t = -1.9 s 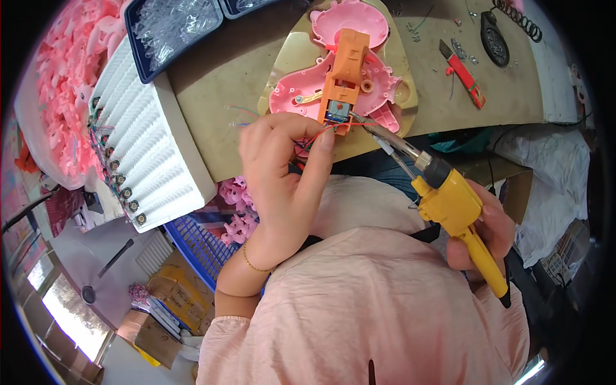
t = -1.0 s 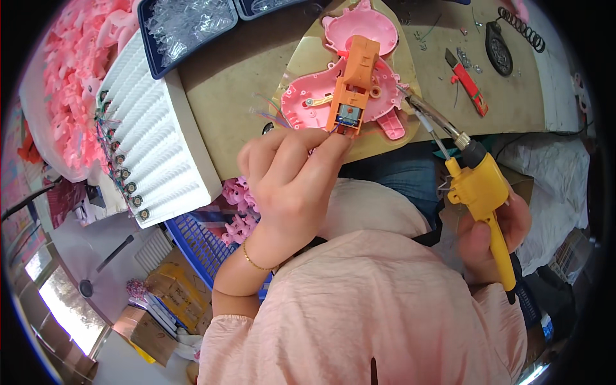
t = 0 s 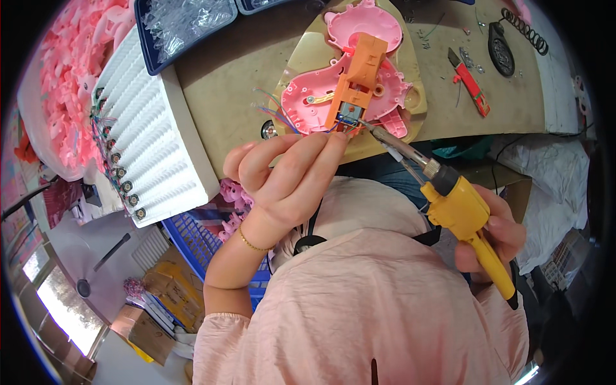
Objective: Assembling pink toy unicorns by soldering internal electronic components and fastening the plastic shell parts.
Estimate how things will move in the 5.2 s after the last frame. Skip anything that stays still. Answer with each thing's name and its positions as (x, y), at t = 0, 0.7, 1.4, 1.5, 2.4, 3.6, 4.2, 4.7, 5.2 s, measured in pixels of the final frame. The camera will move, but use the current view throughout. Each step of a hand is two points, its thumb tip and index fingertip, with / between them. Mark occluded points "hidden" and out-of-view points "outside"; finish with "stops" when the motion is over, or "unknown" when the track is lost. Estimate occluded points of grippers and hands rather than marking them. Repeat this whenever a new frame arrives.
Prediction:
yellow soldering iron: (457, 207) (465, 209) (535, 178) (537, 170) (479, 174) (455, 177) (580, 151) (557, 78) (557, 78)
orange gearbox module: (358, 83) (357, 83) (359, 69) (363, 50) (330, 72) (327, 70) (318, 85) (350, 89) (323, 72)
circuit board with coloured wires: (279, 117) (279, 118) hidden hidden hidden hidden hidden (318, 161) (222, 111)
small round speaker: (269, 130) (269, 130) (269, 130) (269, 130) (269, 130) (269, 130) (269, 130) (269, 130) (256, 132)
left hand: (324, 152)/(340, 137) (324, 156)/(340, 138) (365, 154)/(384, 132) (362, 130)/(385, 107) (356, 110)/(347, 113) (351, 110)/(343, 110) (330, 119)/(323, 120) (229, 138)/(228, 131) (245, 118)/(244, 100)
right hand: (451, 250)/(494, 221) (462, 241)/(471, 193) (530, 213)/(549, 186) (535, 208)/(551, 183) (470, 235)/(517, 186) (443, 220)/(474, 186) (575, 175)/(584, 156) (520, 108)/(519, 101) (335, 35)/(333, 29)

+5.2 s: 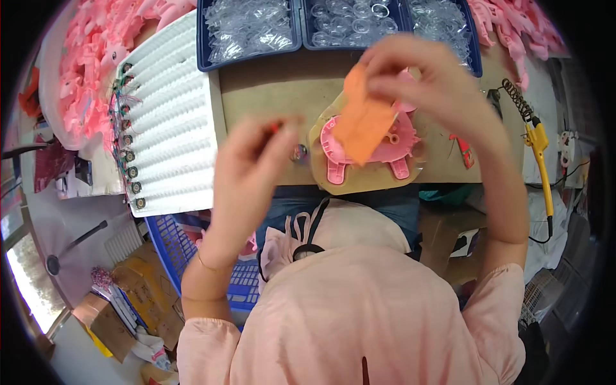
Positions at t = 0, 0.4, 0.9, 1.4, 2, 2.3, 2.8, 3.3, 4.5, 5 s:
orange gearbox module: (364, 117) (408, 153) (358, 168) (358, 168) (358, 168) (358, 168) (382, 149) (366, 178) stops
circuit board with coloured wires: (281, 128) (345, 137) (348, 117) (333, 145) (332, 149) (337, 142) (345, 128) (354, 115) (370, 113) (372, 114)
small round speaker: (298, 152) (328, 76) (322, 96) stops
left hand: (299, 139)/(297, 124) (344, 152)/(348, 129) (330, 161)/(326, 148) (316, 176)/(326, 150) (307, 187)/(326, 146) (309, 191)/(326, 146) (361, 113)/(353, 102) (358, 110)/(360, 100) (364, 113)/(361, 103) (367, 116)/(365, 107)
right hand: (379, 91)/(378, 86) (439, 148)/(445, 137) (357, 164)/(346, 147) (355, 152)/(354, 141) (340, 136)/(337, 120) (340, 142)/(332, 121) (415, 150)/(415, 139) (395, 106)/(392, 102) (375, 144)/(373, 131) (381, 137)/(379, 129)

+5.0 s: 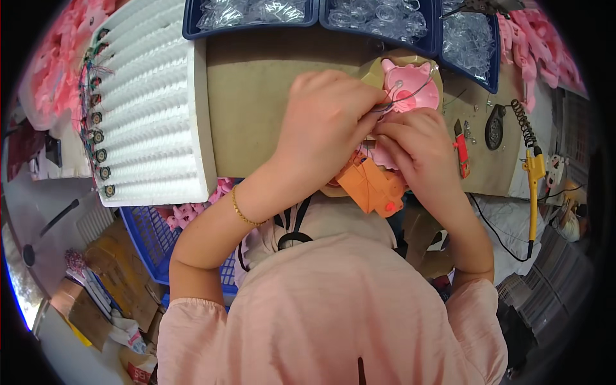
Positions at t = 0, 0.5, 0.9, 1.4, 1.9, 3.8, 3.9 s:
orange gearbox module: (371, 186) (371, 186) (385, 175) (374, 145) (390, 140) (380, 142) (380, 142)
circuit board with coloured wires: (378, 111) (366, 100) (360, 74) (344, 100) (344, 100) (368, 111) (368, 112)
small round speaker: (323, 82) (323, 82) (323, 82) (323, 82) (323, 82) (433, 117) (432, 112)
left hand: (374, 114)/(373, 103) (377, 103)/(373, 92) (363, 86)/(358, 81) (318, 177)/(336, 152) (346, 162)/(367, 127) (360, 116)/(350, 112) (361, 116)/(352, 111)
right hand: (385, 138)/(384, 129) (380, 163)/(385, 136) (387, 201)/(400, 153) (393, 171)/(385, 121) (415, 170)/(431, 119) (421, 120)/(419, 105) (423, 111)/(424, 92)

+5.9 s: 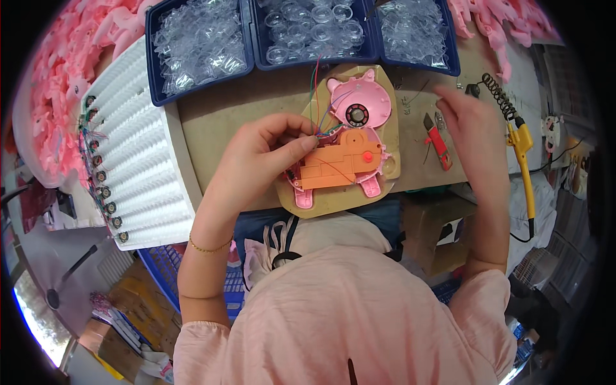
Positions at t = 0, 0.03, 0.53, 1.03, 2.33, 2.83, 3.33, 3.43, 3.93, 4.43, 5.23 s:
circuit board with coloured wires: (321, 136) (322, 136) (321, 135) (320, 134) (323, 155) (323, 166) (331, 159) (323, 162) (325, 166) (325, 165) (332, 162)
left hand: (312, 141)/(315, 136) (313, 141)/(315, 135) (313, 140)/(315, 134) (310, 134)/(311, 128) (310, 180)/(309, 142) (316, 177)/(308, 159) (336, 203)/(335, 168) (344, 203)/(355, 174) (336, 202)/(352, 176) (337, 204)/(358, 177) (341, 206)/(359, 179)
right hand: (444, 105)/(446, 97) (443, 105)/(445, 95) (368, 151)/(368, 106) (360, 156)/(361, 111) (398, 181)/(399, 170) (396, 169)/(388, 158) (386, 198)/(390, 191) (386, 205)/(389, 196) (392, 158)/(390, 148) (391, 171)/(388, 157) (391, 163)/(390, 154)

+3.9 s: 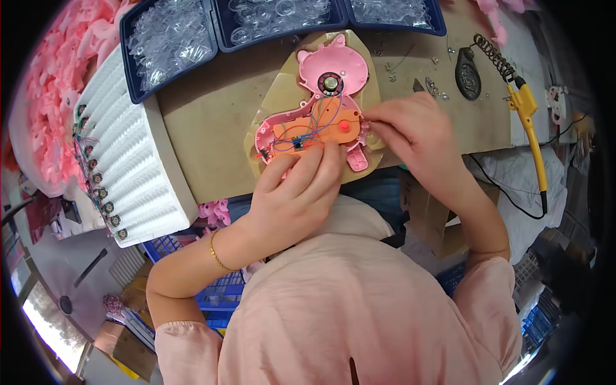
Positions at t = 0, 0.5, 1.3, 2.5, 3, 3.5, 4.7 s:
clear plastic ring: hidden hidden hidden hidden hidden (366, 65) (368, 134)
left hand: (320, 180)/(333, 151) (321, 182)/(341, 151) (327, 185)/(343, 154) (150, 79)/(152, 67) (114, 27)/(116, 6) (36, 102)/(35, 100) (185, 188)/(195, 130)
right hand: (377, 128)/(373, 117) (379, 143)/(372, 127) (378, 134)/(373, 124) (296, 33)/(297, 22) (278, 6)/outside (369, 87)/(365, 53) (377, 132)/(376, 127)

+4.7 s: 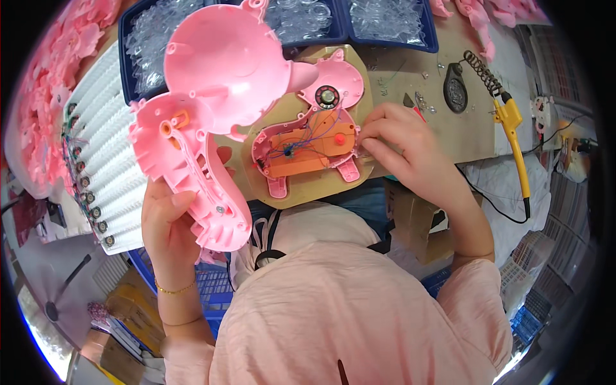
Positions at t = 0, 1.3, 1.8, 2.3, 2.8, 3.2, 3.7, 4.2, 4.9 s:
circuit board with coloured wires: (290, 149) (291, 151) hidden hidden hidden hidden hidden (314, 141) (304, 139)
pink unicorn shell half with horn: (200, 125) (235, 122) (269, 127) (271, 131) (270, 132) (273, 132) (347, 136) (335, 114) (353, 108)
left hand: (182, 197)/(190, 138) (231, 154)/(234, 128) (275, 169)/(262, 147) (282, 172)/(271, 149) (280, 172)/(270, 152) (285, 171)/(270, 143) (280, 156)/(297, 117) (297, 173)/(298, 145) (310, 190)/(336, 157)
right hand: (369, 145)/(368, 139) (327, 148)/(319, 137) (312, 171)/(303, 164) (300, 168)/(296, 155) (296, 167)/(298, 154) (298, 169)/(303, 162) (392, 91)/(351, 43) (346, 145)/(305, 111) (353, 138)/(325, 103)

